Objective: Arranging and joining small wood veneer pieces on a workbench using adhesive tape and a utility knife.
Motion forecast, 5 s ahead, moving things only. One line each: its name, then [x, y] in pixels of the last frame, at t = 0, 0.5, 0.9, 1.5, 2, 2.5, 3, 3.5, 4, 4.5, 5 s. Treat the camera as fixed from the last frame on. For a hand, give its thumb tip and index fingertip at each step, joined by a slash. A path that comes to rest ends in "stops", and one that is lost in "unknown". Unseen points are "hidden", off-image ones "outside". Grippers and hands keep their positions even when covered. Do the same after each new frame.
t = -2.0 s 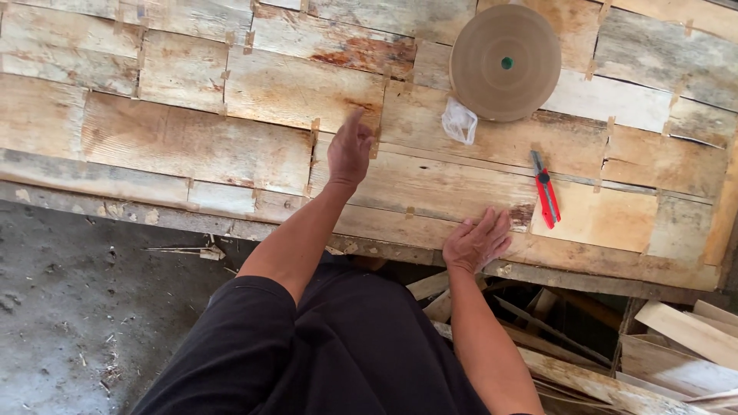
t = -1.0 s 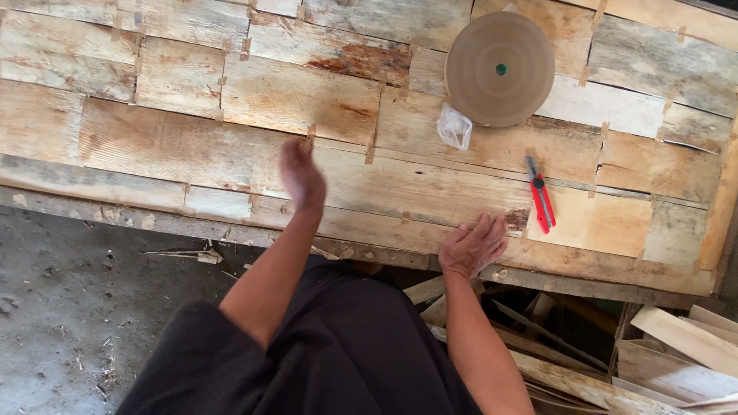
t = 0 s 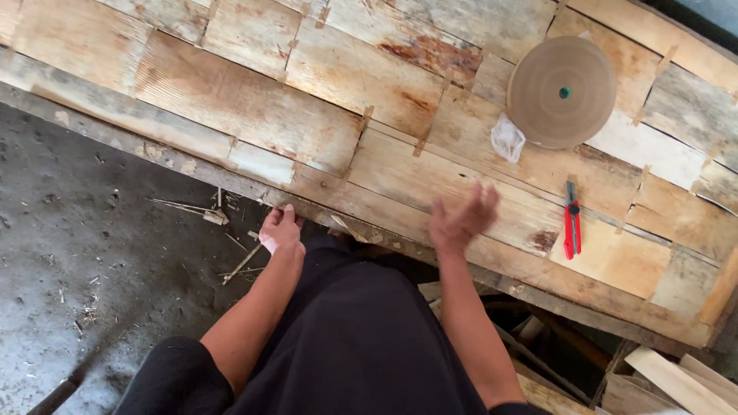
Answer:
short strip of brown tape: [345, 226] [345, 226] [345, 226] [351, 224] [365, 231] [377, 231] [385, 225] [422, 205] [440, 148] [444, 123] [444, 126]
left hand: [288, 205]/[286, 203] [292, 200]/[293, 207] [291, 201]/[293, 207] [356, 218]/[354, 232] [367, 231]/[366, 234] [380, 232]/[373, 231] [379, 226]/[375, 216] [430, 212]/[427, 210] [439, 137]/[435, 137] [444, 110]/[440, 110] [449, 114]/[434, 114]
right hand: [437, 197]/[480, 183] [365, 186]/[413, 145] [345, 174]/[396, 134] [369, 232]/[377, 219] [378, 235]/[376, 225] [391, 236]/[392, 235] [415, 236]/[412, 234] [438, 213]/[441, 202] [455, 144]/[451, 143] [457, 114]/[471, 110] [456, 114]/[470, 112]

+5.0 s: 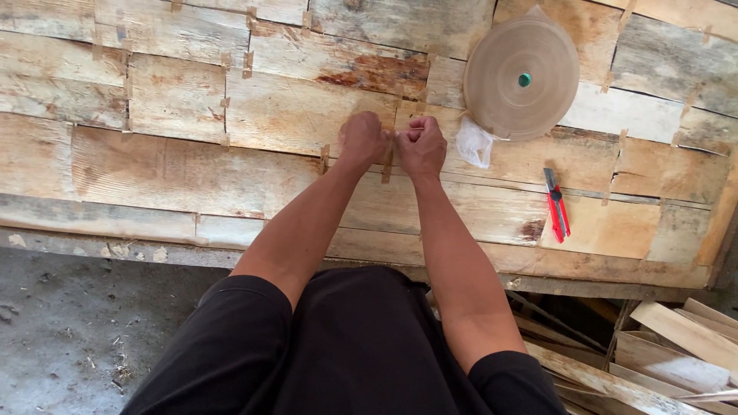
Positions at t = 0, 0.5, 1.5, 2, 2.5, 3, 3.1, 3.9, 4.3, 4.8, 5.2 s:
short strip of brown tape: [392, 134] [391, 135] [390, 136] [388, 136] [389, 138] [408, 131] [413, 130] [369, 201] [394, 246] [412, 286] [435, 294]
left hand: [390, 132]/[376, 134] [390, 132]/[375, 134] [387, 135]/[369, 130] [388, 135]/[369, 135] [383, 142]/[379, 141] [351, 200]/[343, 203] [343, 206]/[334, 209] [367, 210]/[373, 201] [389, 252]/[399, 247] [408, 284]/[412, 279] [428, 288]/[423, 290]
right hand: [398, 132]/[412, 125] [396, 133]/[413, 127] [395, 137]/[420, 132] [387, 134]/[420, 128] [385, 136]/[419, 127] [394, 133]/[418, 123] [403, 131]/[418, 124] [374, 201]/[378, 199] [397, 244]/[404, 244] [428, 275]/[440, 269] [444, 294]/[448, 297]

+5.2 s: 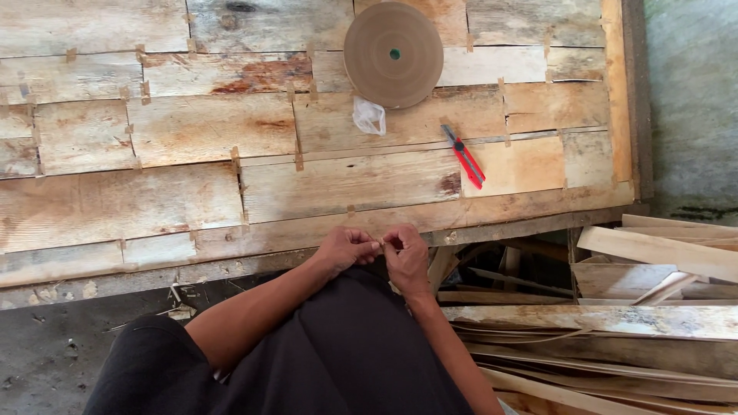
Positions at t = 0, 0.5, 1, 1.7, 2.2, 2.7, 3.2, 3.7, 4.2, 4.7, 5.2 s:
short strip of brown tape: [382, 244] [382, 248] [385, 246] [388, 250] [445, 274] hidden hidden hidden hidden hidden hidden
left hand: [377, 245]/[375, 250] [382, 250]/[380, 258] [382, 240]/[381, 248] [383, 254]/[388, 251] [323, 245]/[327, 251] [212, 264]/[250, 259] [103, 294]/[145, 297] [98, 273]/[116, 296] [104, 271]/[122, 290] [115, 274]/[134, 291] [112, 274]/[134, 289]
right hand: [385, 237]/[388, 238] [386, 262]/[382, 248] [387, 253]/[387, 247] [387, 249]/[388, 248] [446, 268]/[447, 264] [476, 227]/[466, 231] [337, 197]/[355, 162] unknown

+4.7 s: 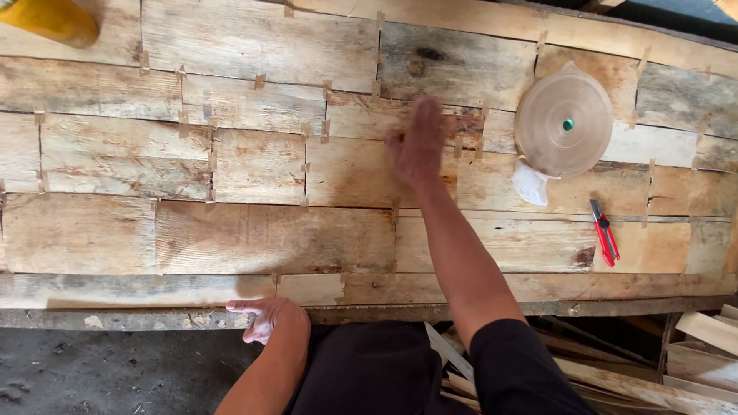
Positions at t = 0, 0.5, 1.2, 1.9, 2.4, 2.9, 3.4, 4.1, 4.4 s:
left hand: [237, 294]/[244, 308] [237, 295]/[246, 307] [235, 296]/[248, 306] [237, 296]/[253, 304] [233, 296]/[253, 304] [236, 297]/[258, 302] [240, 302]/[262, 304] [232, 309]/[260, 305] [234, 310]/[262, 304]

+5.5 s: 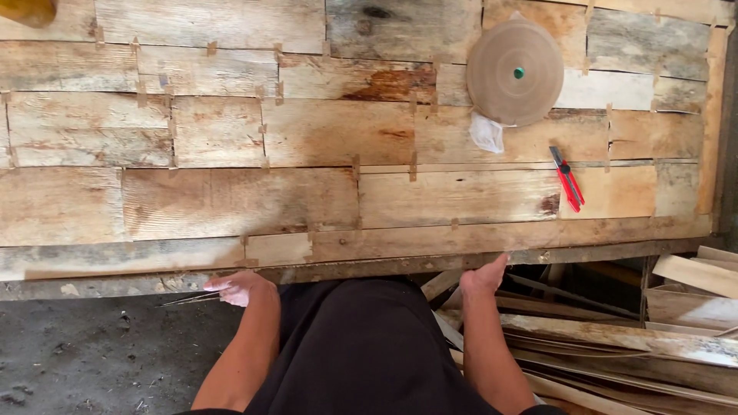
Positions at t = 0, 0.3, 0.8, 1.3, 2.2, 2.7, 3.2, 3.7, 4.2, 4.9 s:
red utility knife: [566, 179] [566, 179] [566, 179] [566, 179] [602, 232] [570, 153] [560, 153] [562, 147] [559, 157] [602, 166]
left hand: [221, 275]/[208, 285] [234, 277]/[228, 290] [242, 289]/[267, 277] [284, 282]/[299, 285] [405, 271]/[386, 269] [415, 257]/[392, 267] [411, 254]/[389, 268] [412, 251]/[392, 268] [412, 252]/[391, 268] [407, 252]/[386, 268]
right hand: [511, 252]/[497, 244] [520, 260]/[490, 260] [455, 185]/[484, 162] [542, 197]/[565, 175] [574, 223]/[569, 221] [541, 164]/[542, 163] [536, 166]/[538, 164] [536, 160]/[538, 160] [536, 170]/[538, 168] [572, 172]/[573, 172]

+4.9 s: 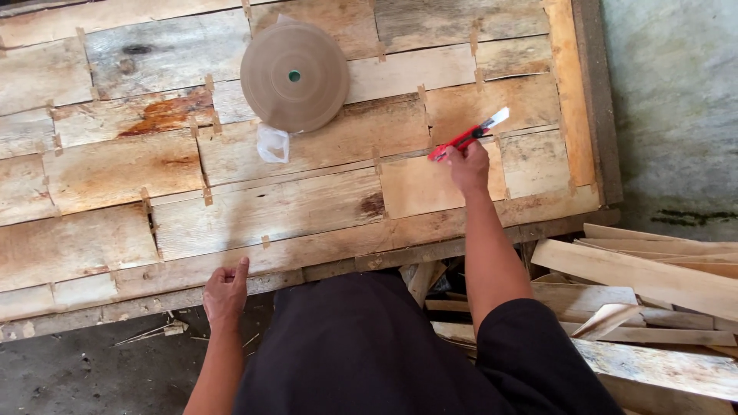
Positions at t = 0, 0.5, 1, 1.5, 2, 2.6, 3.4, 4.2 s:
red utility knife: [469, 135] [466, 129] [466, 136] [413, 177] [399, 190] [463, 187] [563, 217] [569, 178]
left hand: [246, 260]/[239, 277] [245, 262]/[236, 280] [242, 263]/[234, 280] [308, 249]/[295, 259] [327, 262]/[311, 268] [321, 259]/[309, 262] [403, 242]/[399, 205] [405, 177]/[385, 135]
right hand: [448, 147]/[450, 147] [446, 141]/[449, 141] [447, 147]/[452, 146] [404, 197]/[406, 193] [390, 208]/[394, 202] [442, 191]/[444, 191] [548, 192]/[546, 194] [554, 165]/[545, 171]

